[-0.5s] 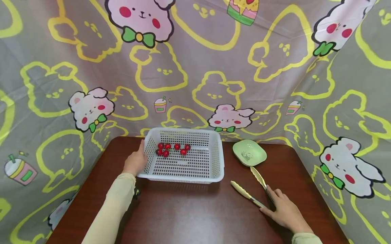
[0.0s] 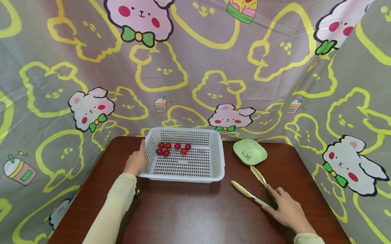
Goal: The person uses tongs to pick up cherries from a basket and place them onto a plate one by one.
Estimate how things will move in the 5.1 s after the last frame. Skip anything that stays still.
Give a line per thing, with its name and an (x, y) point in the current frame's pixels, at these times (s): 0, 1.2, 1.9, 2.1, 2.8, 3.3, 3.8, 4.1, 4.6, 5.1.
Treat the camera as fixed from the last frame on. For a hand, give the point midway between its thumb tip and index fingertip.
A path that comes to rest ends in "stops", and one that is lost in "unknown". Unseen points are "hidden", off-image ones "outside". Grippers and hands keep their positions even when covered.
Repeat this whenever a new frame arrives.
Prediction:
metal tongs with yellow tips: (258, 193) (259, 179) (232, 162) (226, 159) (209, 154) (201, 152) (197, 152) stops
right hand: (264, 196) (265, 182) (239, 165) (232, 162) (215, 156) (206, 153) (201, 152) (199, 153) stops

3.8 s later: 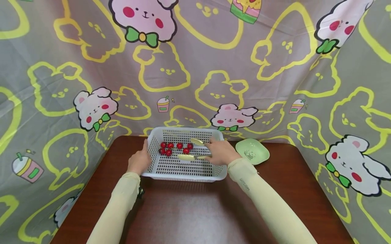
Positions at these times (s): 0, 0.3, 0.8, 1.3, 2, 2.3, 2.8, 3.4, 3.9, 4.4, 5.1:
red cherry: (186, 151) (186, 151) (186, 151) (186, 151) (186, 152) (186, 151) (185, 152) (184, 148) (185, 144) (187, 141) (190, 140)

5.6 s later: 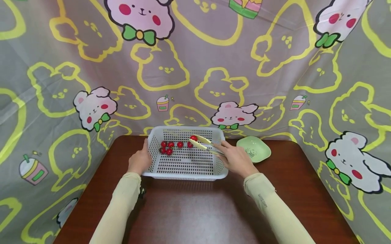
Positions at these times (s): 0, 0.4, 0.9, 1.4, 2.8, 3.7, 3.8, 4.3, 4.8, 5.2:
metal tongs with yellow tips: (209, 146) (212, 146) (217, 147) (223, 149) (250, 145) (263, 150) stops
red cherry: (193, 138) (196, 138) (201, 138) (207, 138) (235, 134) (251, 138) (252, 139) (254, 141) stops
right hand: (214, 151) (217, 151) (223, 153) (228, 153) (255, 151) (268, 154) stops

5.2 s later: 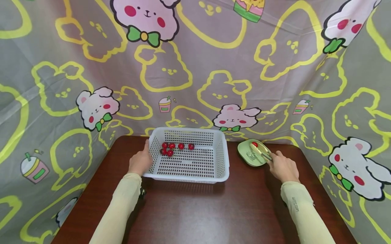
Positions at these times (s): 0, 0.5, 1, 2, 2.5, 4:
metal tongs with yellow tips: (265, 155) (264, 155) (264, 154) (264, 155) (265, 152) (225, 144)
right hand: (270, 159) (269, 160) (268, 160) (268, 160) (269, 156) (231, 149)

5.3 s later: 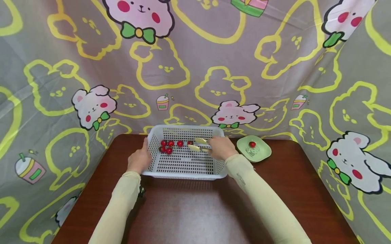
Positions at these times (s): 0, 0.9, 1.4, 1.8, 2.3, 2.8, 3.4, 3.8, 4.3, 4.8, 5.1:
metal tongs with yellow tips: (205, 146) (202, 148) (200, 148) (201, 148) (200, 147) (204, 144) (205, 142) (208, 141) (212, 142) (219, 144) (224, 144)
dark red cherry: (190, 143) (190, 143) (190, 143) (190, 145) (191, 143) (193, 140) (193, 135) (195, 133) (198, 133) (205, 134) (209, 133)
right hand: (208, 149) (205, 150) (204, 150) (205, 151) (205, 150) (208, 148) (210, 145) (213, 145) (217, 146) (224, 148) (228, 148)

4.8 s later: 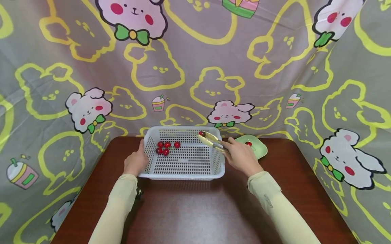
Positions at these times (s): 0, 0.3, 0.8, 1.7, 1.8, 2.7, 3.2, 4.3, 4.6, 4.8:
metal tongs with yellow tips: (216, 144) (220, 144) (226, 143) (247, 144) (249, 144) (260, 151) (258, 153) stops
dark red cherry: (202, 134) (205, 133) (212, 133) (233, 133) (235, 132) (247, 140) (246, 145) (245, 148) stops
right hand: (221, 148) (224, 148) (232, 148) (252, 150) (255, 149) (266, 155) (264, 159) (262, 162) stops

